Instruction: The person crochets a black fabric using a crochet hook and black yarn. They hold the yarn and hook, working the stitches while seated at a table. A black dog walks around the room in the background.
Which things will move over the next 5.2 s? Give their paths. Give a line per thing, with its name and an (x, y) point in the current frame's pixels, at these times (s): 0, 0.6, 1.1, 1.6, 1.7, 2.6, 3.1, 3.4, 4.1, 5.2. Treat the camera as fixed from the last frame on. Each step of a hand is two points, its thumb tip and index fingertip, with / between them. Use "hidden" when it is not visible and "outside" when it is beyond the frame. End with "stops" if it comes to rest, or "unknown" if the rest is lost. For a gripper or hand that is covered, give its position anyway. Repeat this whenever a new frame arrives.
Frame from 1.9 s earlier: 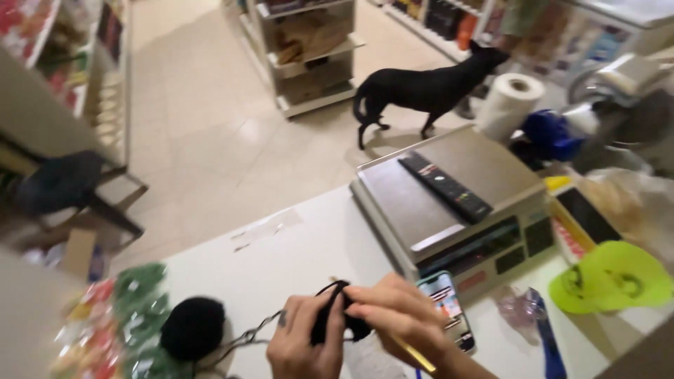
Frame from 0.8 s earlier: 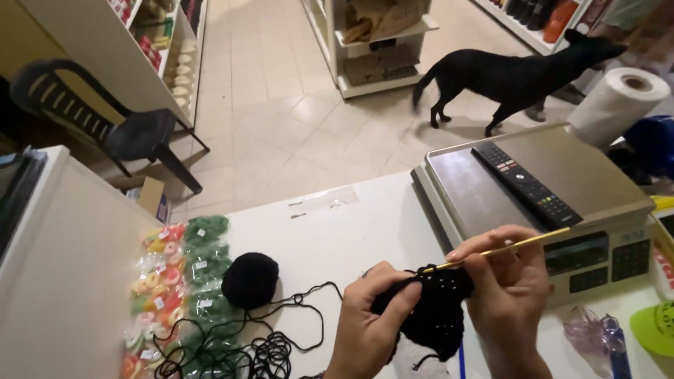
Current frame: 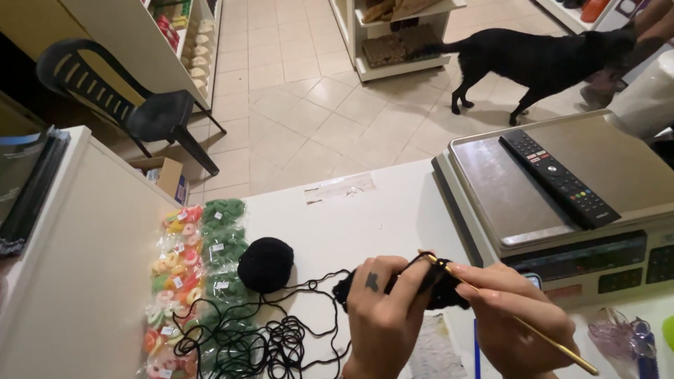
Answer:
gold crochet hook: (508, 313) (517, 247) (505, 250) (464, 258) (461, 259) (502, 239) (473, 298) (521, 269) (516, 309) (502, 255)
black crocheted fabric: (434, 286) (464, 327) (456, 333) (450, 315) (450, 314) (455, 292) (429, 286) (447, 311) (435, 291) (456, 338)
left hand: (429, 271)/(426, 257) (447, 300)/(456, 293) (434, 306)/(441, 300) (434, 292)/(432, 296) (433, 289)/(433, 285) (425, 273)/(431, 276) (423, 267)/(419, 261) (429, 281)/(435, 283) (426, 267)/(414, 262) (446, 312)/(451, 309)
right hand: (464, 293)/(480, 298) (507, 253)/(511, 244) (508, 250)/(510, 230) (458, 252)/(460, 259) (455, 252)/(448, 260) (488, 241)/(499, 234) (434, 279)/(449, 280) (488, 265)/(514, 262) (475, 296)/(501, 299) (511, 251)/(497, 245)

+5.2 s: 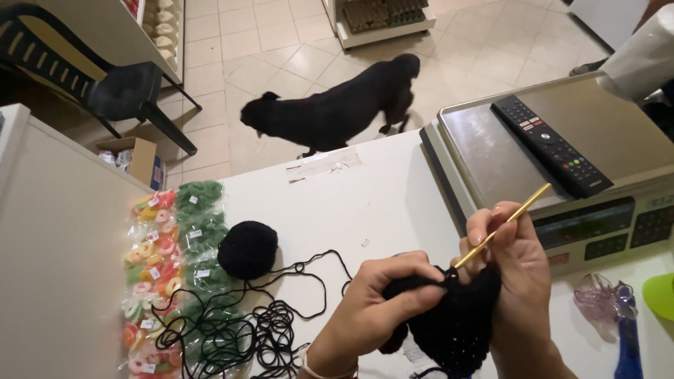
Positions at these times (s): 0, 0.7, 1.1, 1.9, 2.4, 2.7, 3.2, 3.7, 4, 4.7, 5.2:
gold crochet hook: (498, 230) (497, 228) (504, 234) (535, 294) (505, 280) (540, 242) (497, 279) (518, 237) (522, 226) (541, 286) (487, 309)
black crocheted fabric: (451, 318) (448, 312) (450, 312) (431, 287) (438, 284) (449, 297) (431, 272) (449, 299) (454, 318) (444, 310) (426, 285)
left hand: (440, 293)/(446, 289) (427, 274)/(434, 278) (429, 265)/(437, 272) (419, 264)/(413, 252) (424, 269)/(430, 250) (420, 265)/(431, 262) (411, 244)/(408, 239) (430, 276)/(439, 259) (431, 286)/(443, 281) (426, 272)/(415, 264) (423, 274)/(428, 262)
right hand: (508, 225)/(493, 219) (507, 219)/(494, 225) (516, 227)/(499, 233) (478, 272)/(523, 282) (470, 254)/(488, 267) (511, 239)/(542, 237) (466, 281)/(451, 260) (507, 241)/(524, 232) (524, 229)/(523, 212) (513, 280)/(559, 283) (447, 293)/(477, 302)

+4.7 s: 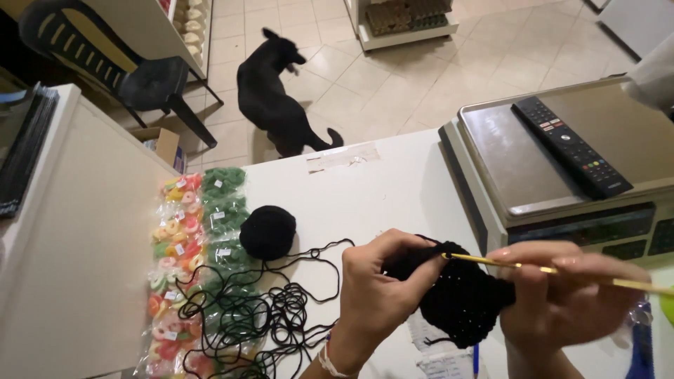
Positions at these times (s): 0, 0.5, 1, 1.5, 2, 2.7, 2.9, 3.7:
gold crochet hook: (556, 273) (502, 293) (541, 231) (493, 290) (522, 245) (510, 224) (522, 238) (548, 288)
black crocheted fabric: (459, 293) (443, 268) (475, 276) (442, 271) (469, 285) (444, 312) (439, 325) (459, 332)
left hand: (443, 257)/(434, 249) (442, 257)/(446, 248) (427, 243)/(439, 243) (429, 246)/(424, 241) (453, 268)/(458, 247) (426, 263)/(436, 275) (422, 260)/(423, 283) (480, 316)/(479, 304)
right hand: (529, 266)/(574, 271) (463, 278)/(492, 286) (538, 229)/(545, 228) (472, 304)/(507, 300) (508, 244)/(528, 243) (517, 225)/(513, 216) (521, 246)/(525, 233) (547, 283)/(559, 295)

